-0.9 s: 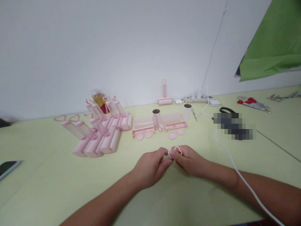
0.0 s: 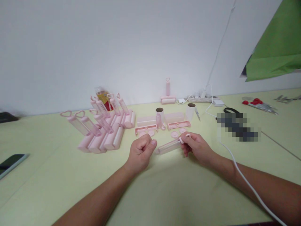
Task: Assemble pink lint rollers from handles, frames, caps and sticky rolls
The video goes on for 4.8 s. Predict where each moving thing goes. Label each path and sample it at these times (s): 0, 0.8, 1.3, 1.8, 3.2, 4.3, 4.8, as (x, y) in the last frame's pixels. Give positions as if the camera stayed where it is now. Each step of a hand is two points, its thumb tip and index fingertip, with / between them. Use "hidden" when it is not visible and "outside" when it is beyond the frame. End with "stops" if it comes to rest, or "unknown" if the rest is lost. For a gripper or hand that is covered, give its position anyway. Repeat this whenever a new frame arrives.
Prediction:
translucent pink handle with heart loop: (170, 146) (172, 142) (172, 142) (172, 143) (173, 148) (176, 155) (174, 156)
white sticky roll: (190, 112) (190, 112) (190, 112) (190, 112) (190, 112) (192, 114) (197, 108)
left hand: (155, 142)/(147, 154) (147, 152)/(144, 155) (146, 154)/(144, 157) (152, 157)/(155, 159) (163, 151)/(162, 152) (164, 158)/(163, 155) (165, 159)/(164, 155)
right hand: (181, 138)/(182, 143) (185, 133)/(185, 140) (185, 133)/(185, 140) (183, 137)/(182, 140) (184, 137)/(183, 138) (194, 118)/(194, 108) (207, 110)/(210, 103)

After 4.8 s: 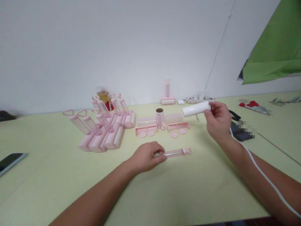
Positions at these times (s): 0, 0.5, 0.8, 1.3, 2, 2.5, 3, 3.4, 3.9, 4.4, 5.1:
translucent pink handle with heart loop: (174, 153) (176, 146) (182, 147) (189, 156) hidden hidden hidden (202, 135) stops
white sticky roll: (196, 109) (162, 146) (153, 143) (155, 145) (161, 147) (162, 148) (163, 150) (164, 150) (166, 152) stops
round pink end cap: (182, 131) (182, 131) (182, 131) (182, 131) (182, 131) (183, 132) (183, 133) (183, 138) (173, 145) stops
left hand: (165, 157)/(164, 154) (167, 155)/(164, 139) (159, 148)/(158, 139) (161, 151)/(159, 146) (167, 155)/(165, 147) (168, 156)/(167, 146) (169, 158)/(168, 149) (170, 160)/(169, 150) (173, 164)/(170, 154) (173, 164)/(171, 153) (172, 162)/(171, 151)
right hand: (205, 111)/(208, 104) (177, 138)/(175, 137) (184, 131)/(182, 129) (187, 144)/(184, 141) (186, 133)/(184, 132) (184, 136)/(183, 135) (184, 136)/(181, 133) (183, 141)/(183, 139) (178, 152)/(179, 150) (177, 154)/(176, 150) (179, 152)/(178, 149)

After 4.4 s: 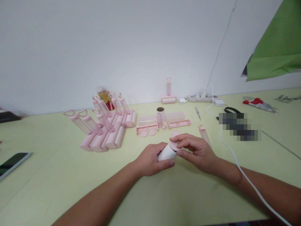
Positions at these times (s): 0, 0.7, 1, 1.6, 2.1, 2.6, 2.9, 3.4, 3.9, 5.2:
white sticky roll: (167, 153) (168, 151) (167, 151) (166, 151) (164, 149) (159, 147) (158, 147) (157, 146) (157, 144) (169, 143)
round pink end cap: (174, 146) (174, 145) (173, 146) (172, 144) (168, 142) hidden hidden hidden hidden hidden
round pink end cap: (175, 133) (175, 133) (175, 133) (175, 133) (175, 133) (175, 133) (175, 133) (176, 134) (177, 140) (179, 138)
left hand: (175, 164)/(172, 152) (174, 162)/(172, 151) (173, 162)/(171, 151) (172, 161)/(171, 148) (171, 157)/(169, 149) (163, 145)/(158, 132) (162, 142)/(156, 133) (161, 141)/(155, 132) (159, 136)/(153, 133) (171, 153)/(166, 137)
right hand: (179, 154)/(178, 150) (181, 152)/(179, 149) (184, 149)/(185, 149) (183, 150)/(177, 143) (182, 155)/(176, 137) (178, 144)/(173, 135) (182, 138)/(182, 139) (182, 142)/(174, 135) (177, 143)/(173, 139) (181, 137)/(174, 131)

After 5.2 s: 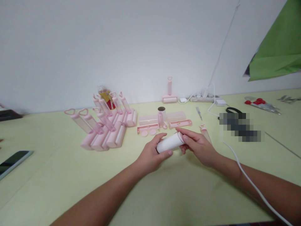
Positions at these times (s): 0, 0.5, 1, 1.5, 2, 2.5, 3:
white sticky roll: (170, 143) (169, 143) (167, 144) (167, 143) (166, 141) (164, 138) (159, 135)
round pink end cap: (181, 137) (179, 136) (175, 137) (176, 135) (175, 134) (169, 128) hidden
pink roller frame: (181, 124) (181, 124) (181, 124) (181, 124) (181, 124) (180, 126) (179, 151)
left hand: (172, 153)/(167, 137) (172, 151)/(170, 139) (171, 151)/(169, 141) (171, 150)/(169, 141) (170, 148)/(168, 141) (167, 144)/(166, 140) (155, 132)/(167, 147)
right hand: (182, 137)/(175, 130) (179, 151)/(178, 126) (178, 164)/(176, 131) (183, 147)/(183, 122) (187, 134)/(186, 122) (193, 128)/(191, 123) (186, 135)/(180, 132)

